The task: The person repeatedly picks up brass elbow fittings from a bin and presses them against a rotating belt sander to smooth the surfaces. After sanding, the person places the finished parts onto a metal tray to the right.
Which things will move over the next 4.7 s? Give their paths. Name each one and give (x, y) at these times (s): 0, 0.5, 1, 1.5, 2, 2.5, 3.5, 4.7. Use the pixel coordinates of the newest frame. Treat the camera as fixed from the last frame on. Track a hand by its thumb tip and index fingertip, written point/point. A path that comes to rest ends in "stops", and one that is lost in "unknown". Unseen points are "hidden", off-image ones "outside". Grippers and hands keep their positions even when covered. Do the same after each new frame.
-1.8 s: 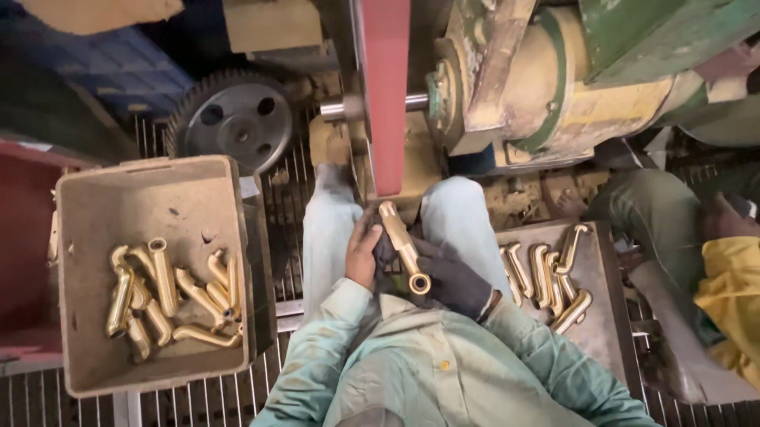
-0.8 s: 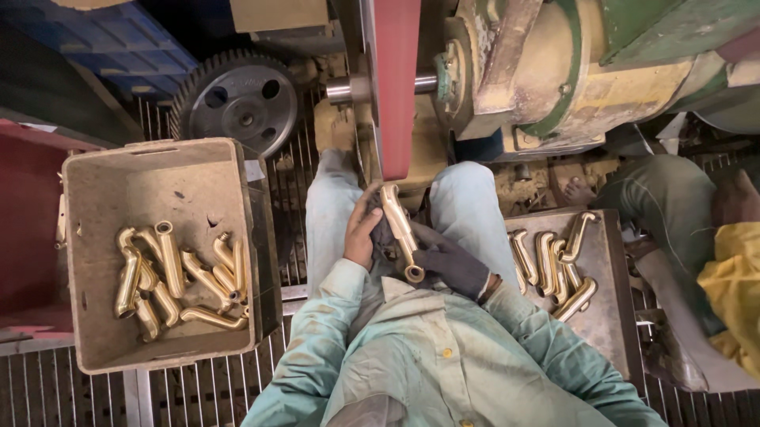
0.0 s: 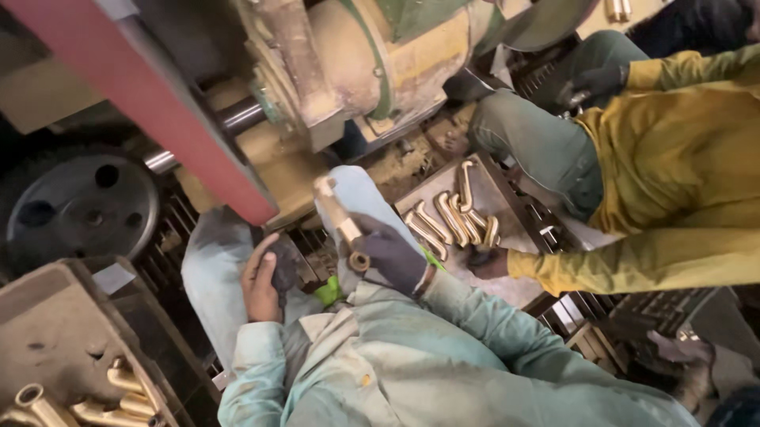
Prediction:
brass elbow fitting: (341, 222) (446, 216) hidden hidden hidden hidden hidden hidden
brass elbow fitting: (137, 399) (137, 399) (137, 399) (137, 399) (137, 399) (137, 399) (137, 399) (150, 367)
dark cloth pad: (283, 266) (287, 264) (287, 261) (295, 266) (295, 268) (305, 261) (134, 369) (118, 426)
left hand: (271, 255)/(276, 239) (279, 254)/(283, 238) (291, 254)/(288, 236) (273, 258)/(285, 246) (271, 256)/(278, 247) (308, 261)/(299, 248) (156, 343)/(135, 347) (86, 402)/(111, 385)
right hand: (359, 243)/(341, 222) (450, 217)/(449, 218) (445, 227)/(450, 220) (344, 238)/(338, 216) (305, 261)/(304, 253) (319, 266)/(304, 257) (295, 265)/(291, 272) (277, 277)/(266, 276)

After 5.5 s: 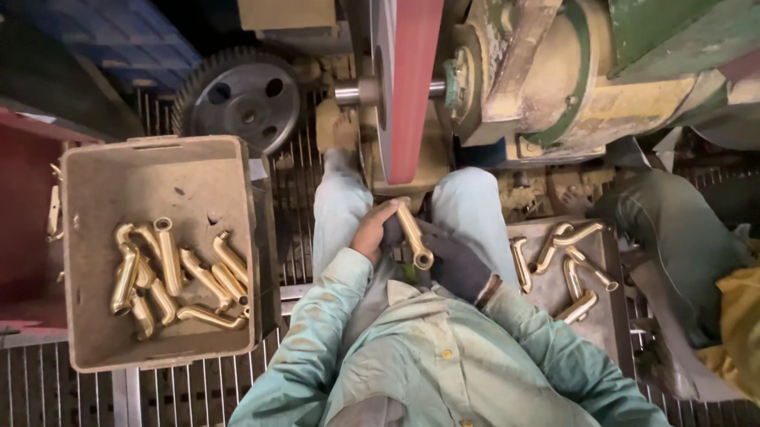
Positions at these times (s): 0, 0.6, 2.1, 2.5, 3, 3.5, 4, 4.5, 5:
brass elbow fitting: (413, 234) (405, 212) (398, 210) (399, 210) (401, 212) (402, 213) (400, 222) (400, 211) (400, 213)
left hand: (392, 202)/(406, 203) (391, 197)/(406, 198) (382, 195)/(392, 190) (382, 192)/(395, 199) (385, 196)/(395, 200) (387, 200)/(393, 198) (381, 204)/(391, 204) (384, 194)/(402, 203) (383, 190)/(401, 199)
right hand: (425, 238)/(403, 221) (420, 215)/(398, 209) (408, 202)/(394, 200) (389, 217)/(384, 209) (410, 196)/(401, 200) (416, 209)/(400, 208) (412, 220)/(393, 216) (407, 201)/(394, 200) (398, 201)/(392, 201)

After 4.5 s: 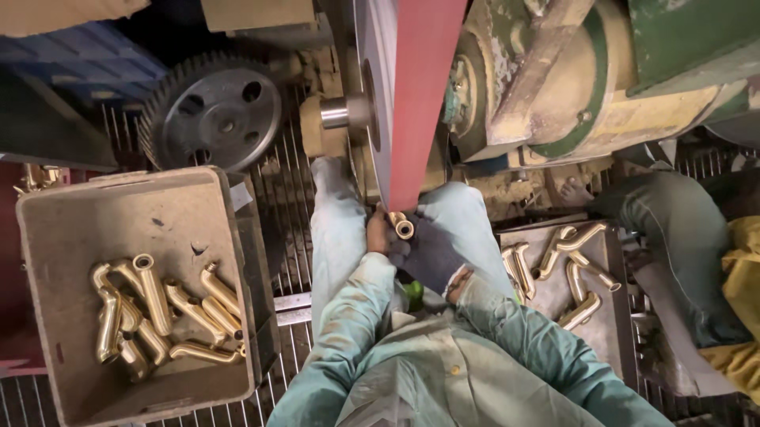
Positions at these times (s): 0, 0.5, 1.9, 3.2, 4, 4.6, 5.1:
left hand: (380, 200)/(399, 207) (379, 197)/(398, 204) (382, 197)/(400, 203) (386, 198)/(400, 204) (379, 194)/(388, 197) (375, 194)/(385, 194) (384, 192)/(386, 190)
right hand: (410, 220)/(396, 220) (400, 222)/(394, 222) (409, 214)/(396, 214) (398, 239)/(392, 234) (412, 221)/(401, 222) (407, 225)/(399, 224) (399, 230)/(397, 229)

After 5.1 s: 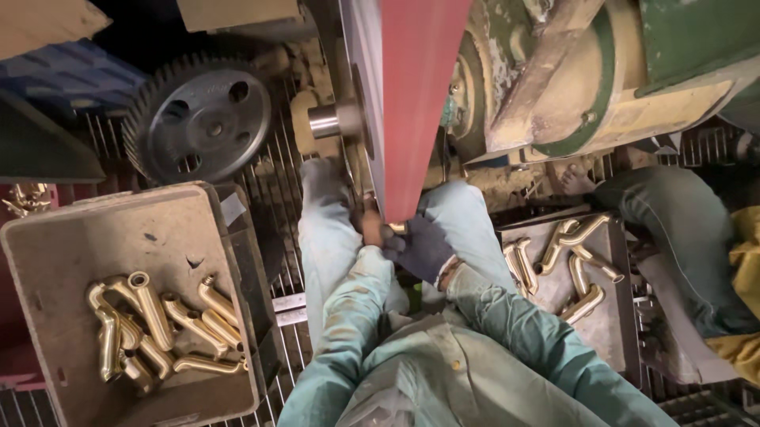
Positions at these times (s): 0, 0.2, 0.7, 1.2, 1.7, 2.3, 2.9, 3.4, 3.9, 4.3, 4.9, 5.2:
brass elbow fitting: (397, 228) (396, 227) (398, 237) (406, 235) (385, 220) (380, 218) (376, 215) (391, 227) (401, 250) (404, 242) (400, 241) (399, 225)
dark cloth pad: (392, 243) (392, 242) (383, 240) (356, 254) (345, 237) (343, 234) (344, 232) (347, 244) (377, 260) (307, 273) (359, 249) (385, 243)
left hand: (378, 193)/(380, 191) (378, 191)/(382, 190) (364, 214)/(372, 208) (375, 251)/(372, 226) (360, 232)/(351, 214) (359, 227)/(362, 230) (361, 227)/(357, 222) (364, 238)/(359, 221) (395, 261)/(386, 236) (333, 262)/(318, 255) (369, 257)/(361, 235) (382, 230)/(390, 220)
right hand: (393, 234)/(391, 233) (394, 226)/(391, 227) (417, 278)/(408, 265) (445, 240)/(435, 222) (416, 222)/(411, 209) (413, 204)/(408, 205) (411, 206)/(412, 199) (427, 233)/(424, 211) (412, 268)/(417, 247) (414, 263)/(422, 245) (411, 263)/(420, 247) (411, 245)/(412, 223)

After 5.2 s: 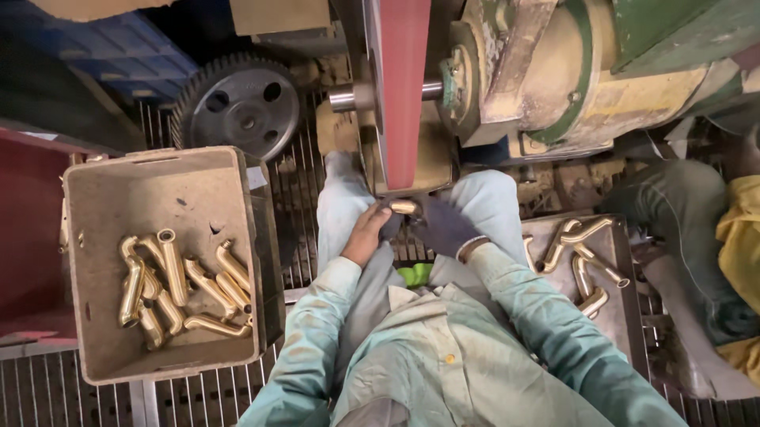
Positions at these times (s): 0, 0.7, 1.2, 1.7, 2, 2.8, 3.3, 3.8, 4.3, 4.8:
brass elbow fitting: (404, 208) (404, 222) (407, 220) (406, 202) (402, 204) (397, 201) (407, 215) (410, 209) (401, 204) (432, 217)
left hand: (387, 211)/(395, 204) (385, 203)/(389, 202) (385, 192)/(385, 186) (379, 204)/(385, 201) stops
right hand: (413, 226)/(416, 206) (398, 244)/(395, 245) (397, 208)/(395, 221) (412, 221)/(416, 205) (402, 232)/(407, 225) (409, 217)/(417, 203) (406, 227)/(407, 227) (406, 217)/(415, 220) (402, 213)/(416, 199) (407, 222)/(416, 223)

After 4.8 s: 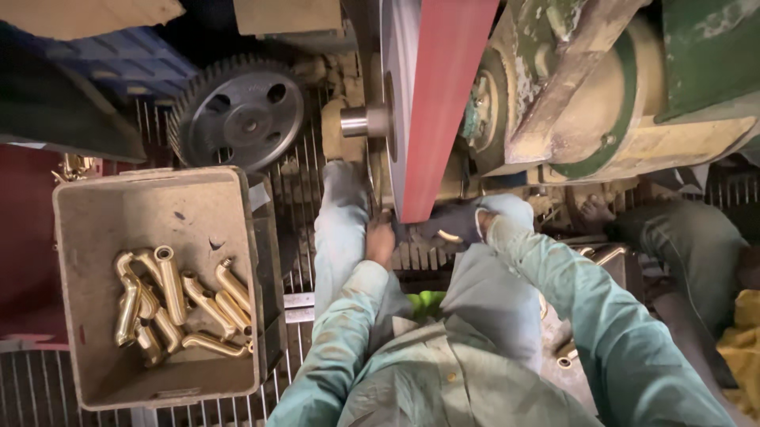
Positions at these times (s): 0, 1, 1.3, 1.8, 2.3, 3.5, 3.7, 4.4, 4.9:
brass elbow fitting: (442, 234) (419, 223) (414, 227) (419, 234) (424, 241) (562, 248) (581, 245) (582, 268) hidden
dark cloth pad: (401, 231) (402, 236) (399, 239) (404, 229) (400, 239) (342, 253) (348, 263) (352, 269) (324, 269)
left hand: (386, 213)/(392, 215) (388, 217)/(395, 219) (384, 214)/(397, 222) (386, 210)/(392, 222) (388, 213)/(399, 222) (331, 243)/(337, 227) (356, 253)/(356, 238) (373, 272)/(355, 241) (333, 267)/(321, 248)
right hand: (419, 241)/(427, 241) (422, 237)/(416, 228) (428, 229)/(424, 220) (430, 217)/(435, 219) (429, 275)/(439, 249) (558, 268)/(556, 254) (579, 262)/(574, 260) (570, 283)/(574, 279) (479, 239)/(478, 231)

